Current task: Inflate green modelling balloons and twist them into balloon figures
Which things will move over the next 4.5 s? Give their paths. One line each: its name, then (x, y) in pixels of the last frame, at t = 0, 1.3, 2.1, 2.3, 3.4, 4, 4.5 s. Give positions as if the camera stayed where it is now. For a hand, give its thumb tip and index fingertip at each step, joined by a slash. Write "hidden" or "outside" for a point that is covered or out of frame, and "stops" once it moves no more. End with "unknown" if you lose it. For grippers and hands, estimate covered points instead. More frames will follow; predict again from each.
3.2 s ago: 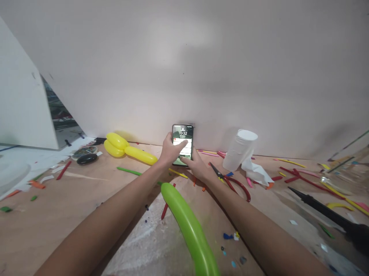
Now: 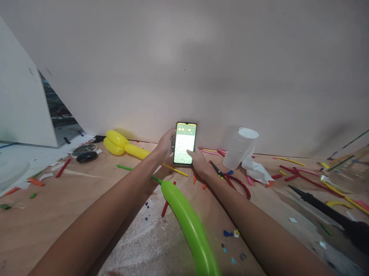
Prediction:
long green modelling balloon: (189, 221) (189, 221) (189, 221) (189, 221) (203, 235) (215, 183) (203, 194)
left hand: (179, 130)/(185, 133) (177, 133)/(177, 130) (176, 134)/(179, 129) (173, 143)/(172, 132) unknown
right hand: (187, 149)/(184, 146) (191, 145)/(187, 146) (187, 147)/(187, 136) (192, 145)/(196, 134) (192, 204)/(192, 177) (254, 206)/(240, 187) (236, 219)/(227, 194)

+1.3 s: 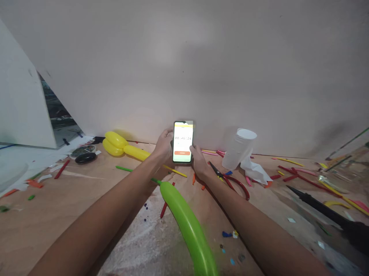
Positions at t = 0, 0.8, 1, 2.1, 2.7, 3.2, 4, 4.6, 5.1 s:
long green modelling balloon: (187, 222) (187, 222) (187, 222) (202, 235) (214, 184) (201, 195) (197, 210) (76, 262) (139, 258)
red and yellow handled scissors: (227, 179) (227, 179) (227, 179) (227, 179) (227, 179) (227, 179) (227, 179) (225, 183) (230, 199)
left hand: (176, 134)/(176, 131) (175, 135)/(178, 130) (172, 144)/(171, 133) unknown
right hand: (190, 146)/(186, 147) (186, 148)/(186, 137) (191, 145)/(195, 134) (191, 205)/(191, 178) (253, 207)/(239, 188) (234, 220)/(225, 195) (221, 236)/(236, 263) (231, 201)/(225, 197) (246, 214)/(247, 208)

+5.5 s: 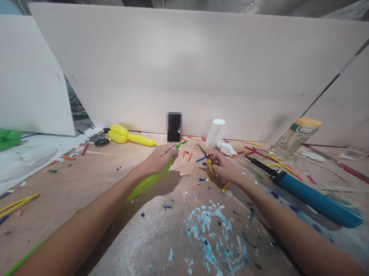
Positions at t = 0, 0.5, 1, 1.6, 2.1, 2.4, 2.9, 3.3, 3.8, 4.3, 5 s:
red and yellow handled scissors: (208, 159) (200, 162) (197, 171) (195, 172) (195, 171) (195, 171) (197, 170) (192, 171) stops
left hand: (176, 148)/(174, 160) (171, 145)/(169, 156) (178, 150)/(175, 162) (186, 157)/(182, 169) (185, 157)/(181, 169) (184, 157)/(181, 168) (183, 153)/(179, 166) (182, 149)/(179, 165) stops
right hand: (209, 164)/(211, 163) (197, 165)/(195, 168) (189, 178)/(192, 176) (190, 175)/(196, 177) (190, 174)/(197, 177) (190, 173)/(197, 177) (191, 177)/(194, 176) (191, 176)/(190, 176) stops

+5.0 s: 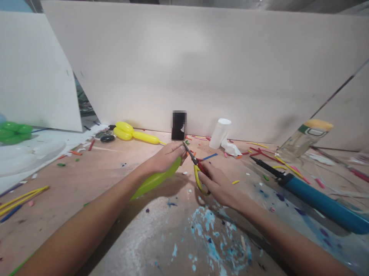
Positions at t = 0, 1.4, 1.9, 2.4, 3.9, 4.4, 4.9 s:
long green modelling balloon: (155, 181) (172, 148) (173, 165) (173, 161) (192, 175) (196, 167) (190, 164)
red and yellow handled scissors: (197, 166) (218, 170) stops
blue and black balloon hand pump: (309, 195) (309, 195) (309, 195) (309, 195) hidden (283, 188) (223, 170)
left hand: (188, 146)/(184, 161) (174, 81)/(172, 89) unknown
right hand: (198, 172)/(196, 174) (178, 179)/(169, 167) (181, 184)/(170, 203) (189, 180)/(192, 191) unknown

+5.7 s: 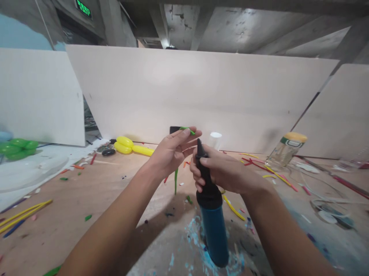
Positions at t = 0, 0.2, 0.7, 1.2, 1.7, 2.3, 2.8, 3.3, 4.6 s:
long green modelling balloon: (176, 176) (184, 173) (175, 174) (170, 174) (175, 173) (185, 180) (182, 185) (207, 190) (246, 137)
blue and black balloon hand pump: (211, 209) (212, 212) (211, 212) (210, 210) (205, 206) (192, 211) (190, 212) (190, 213) (189, 209)
left hand: (189, 129)/(195, 131) (192, 131)/(198, 134) (196, 135)/(202, 137) (198, 138)/(204, 140) (201, 140)/(207, 135) (213, 150)/(224, 146) (214, 153)/(231, 149) (210, 155)/(226, 160) (206, 154)/(221, 153)
right hand: (199, 162)/(193, 156) (197, 162)/(188, 156) (198, 160)/(189, 157) (198, 161)/(191, 163) (194, 161)/(190, 166) (224, 132)/(200, 159) (210, 138)/(191, 130) (213, 146)/(214, 153) (224, 134)/(220, 134)

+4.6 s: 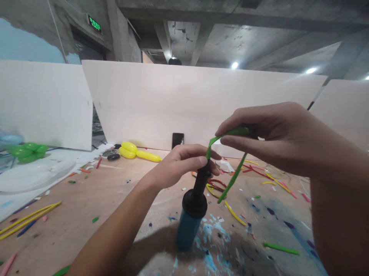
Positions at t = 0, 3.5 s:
blue and black balloon hand pump: (193, 209) (175, 192)
left hand: (209, 160)/(222, 159) (165, 146)/(161, 147)

